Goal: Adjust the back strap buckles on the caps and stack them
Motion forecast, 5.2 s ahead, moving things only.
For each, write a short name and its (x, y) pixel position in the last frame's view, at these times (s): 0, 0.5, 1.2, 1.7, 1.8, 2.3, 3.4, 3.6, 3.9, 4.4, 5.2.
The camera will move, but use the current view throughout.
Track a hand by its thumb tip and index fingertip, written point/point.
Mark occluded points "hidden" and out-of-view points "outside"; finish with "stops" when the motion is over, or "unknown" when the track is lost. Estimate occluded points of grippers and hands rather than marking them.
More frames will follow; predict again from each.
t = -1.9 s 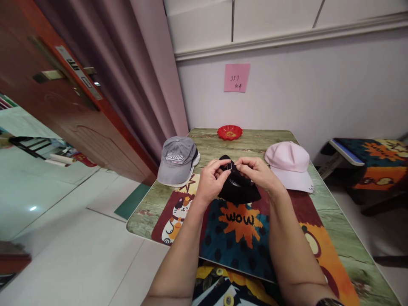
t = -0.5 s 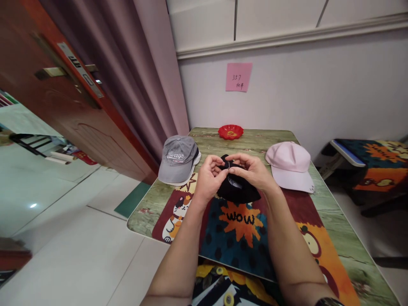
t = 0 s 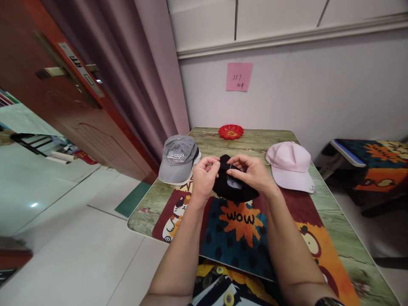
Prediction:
left hand: (222, 162)/(219, 165) (227, 168)/(225, 168) (226, 166)/(220, 169) (218, 157)/(222, 165) (217, 158)/(221, 164) (233, 173)/(227, 166) (234, 170)/(230, 165) (233, 169)/(231, 165) (234, 168)/(231, 165) (235, 170)/(233, 167) (237, 172)/(232, 163)
right hand: (227, 172)/(227, 165) (228, 174)/(225, 165) (238, 166)/(237, 164) (226, 170)/(224, 165) (227, 167)/(227, 166) (234, 156)/(231, 165) (233, 158)/(234, 163) (233, 160)/(235, 165) (235, 158)/(237, 163) (233, 164)/(236, 169) (232, 165)/(235, 166)

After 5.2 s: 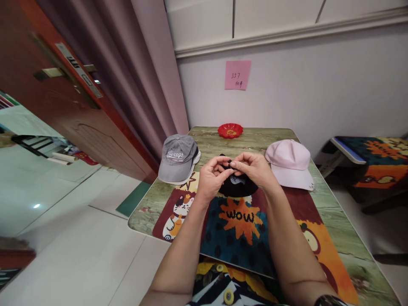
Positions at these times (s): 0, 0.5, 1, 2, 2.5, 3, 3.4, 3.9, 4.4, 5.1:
black baseball cap: (237, 182) (232, 182) (232, 182) (232, 181) (233, 182) (229, 180) stops
left hand: (235, 170)/(230, 161) (226, 166)/(220, 159) (223, 166)/(222, 164) (214, 168)/(216, 168) (217, 166)/(220, 167) (209, 166)/(210, 166) (208, 167)/(210, 165) (219, 167)/(220, 171) (223, 167)/(223, 170) (224, 166)/(224, 170)
right hand: (229, 164)/(233, 165) (222, 169)/(224, 163) (222, 169)/(224, 163) (225, 168)/(225, 164) (223, 167)/(226, 163) (224, 169)/(226, 165) (225, 170)/(229, 167) (230, 169)/(232, 173) (234, 166)/(240, 175) (226, 172)/(224, 167)

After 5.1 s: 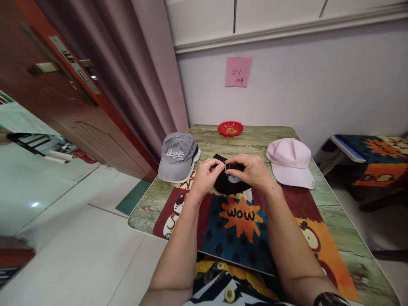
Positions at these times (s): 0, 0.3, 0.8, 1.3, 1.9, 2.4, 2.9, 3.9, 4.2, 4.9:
left hand: (225, 165)/(225, 169) (226, 166)/(223, 169) (225, 163)/(223, 165) (225, 166)/(222, 164) (227, 169)/(226, 165) (229, 169)/(231, 162) (225, 167)/(228, 163) (228, 166)/(228, 159) (224, 166)/(224, 161) (227, 164)/(223, 165)
right hand: (228, 170)/(225, 165) (230, 168)/(228, 168) (227, 170)/(223, 164) (227, 169)/(223, 163) (232, 169)/(226, 163) (234, 168)/(230, 166) (232, 163)/(229, 164) (231, 161)/(230, 164) (228, 166)/(227, 156) (228, 167)/(224, 162)

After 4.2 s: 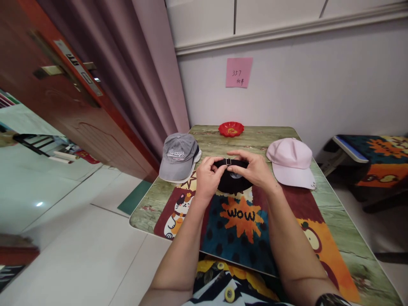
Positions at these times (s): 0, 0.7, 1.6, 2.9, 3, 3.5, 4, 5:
black baseball cap: (234, 179) (233, 179) (230, 179) (231, 177) (232, 176) (237, 171) (228, 157) (292, 156)
left hand: (225, 166)/(224, 161) (227, 164)/(223, 165) (223, 165)/(222, 163) (198, 162)/(199, 159) (194, 161)/(198, 159) (211, 159)/(217, 162) (206, 155)/(213, 155) (226, 172)/(228, 176)
right hand: (228, 166)/(227, 156) (228, 167)/(224, 162) (228, 166)/(223, 160) (260, 157)/(256, 151) (259, 149)/(254, 145) (263, 142)/(262, 144) (255, 172)/(254, 169) (309, 169)/(318, 167)

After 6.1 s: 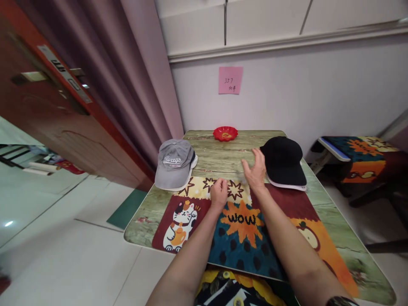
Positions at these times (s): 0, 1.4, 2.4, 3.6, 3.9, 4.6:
gray cap with white lettering: (174, 163) (178, 162) (231, 176) (224, 178) (228, 178) (233, 180)
left hand: (226, 181)/(228, 185) (171, 144)/(169, 145) unknown
right hand: (244, 160)/(251, 150) (238, 155)/(238, 158) (242, 148)/(234, 151) (231, 164)/(232, 167) (236, 155)/(235, 158) (229, 158)/(231, 161)

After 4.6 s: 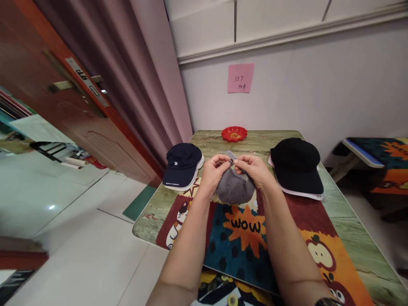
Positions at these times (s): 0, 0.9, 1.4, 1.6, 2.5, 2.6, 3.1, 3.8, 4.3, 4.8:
left hand: (232, 163)/(230, 162) (226, 167)/(228, 161) (226, 164)/(222, 158) (227, 164)/(223, 158) (231, 167)/(228, 160) (231, 168)/(229, 161) (230, 169)/(229, 163) (226, 166)/(225, 168) (216, 163)/(216, 166) (219, 169)/(218, 173)
right hand: (232, 161)/(234, 164) (230, 159)/(231, 163) (232, 157)/(232, 165) (231, 158)/(231, 166) (232, 163)/(236, 173) (232, 163)/(235, 171) (231, 164)/(232, 170) (225, 171)/(224, 166) (223, 173)/(223, 168) (228, 172)/(226, 169)

